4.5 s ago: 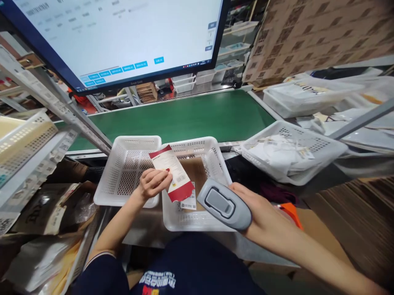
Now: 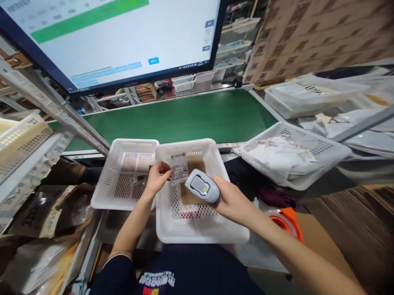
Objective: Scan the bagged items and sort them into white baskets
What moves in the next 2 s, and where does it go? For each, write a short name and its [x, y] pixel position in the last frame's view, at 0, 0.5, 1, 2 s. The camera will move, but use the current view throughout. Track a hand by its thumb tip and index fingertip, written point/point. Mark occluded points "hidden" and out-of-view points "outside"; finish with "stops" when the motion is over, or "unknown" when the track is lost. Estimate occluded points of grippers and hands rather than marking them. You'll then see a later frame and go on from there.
gray handheld barcode scanner: [203, 187] [225, 208] [184, 204] [221, 213]
white printed label: [179, 166] [205, 201] stops
small clear bag with dark item: [141, 179] [141, 179] [159, 173] [187, 209]
left hand: [172, 170]/[167, 169] [139, 182]/[137, 178] [161, 169]/[152, 177] [152, 171]/[151, 168]
right hand: [209, 199]/[213, 196] [235, 215]/[233, 215] [204, 212]/[191, 203] [236, 225]/[229, 223]

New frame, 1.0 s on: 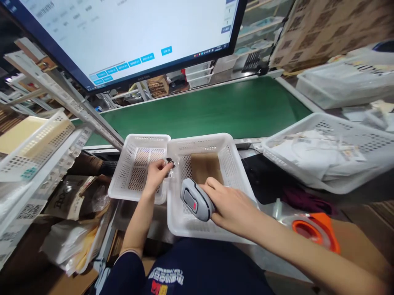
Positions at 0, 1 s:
gray handheld barcode scanner: [196, 199] [237, 212]
small clear bag with dark item: [171, 167] [199, 205]
left hand: [173, 163]/[164, 172] [164, 166]/[162, 163]
right hand: [217, 209]/[203, 198] [255, 225]/[246, 222]

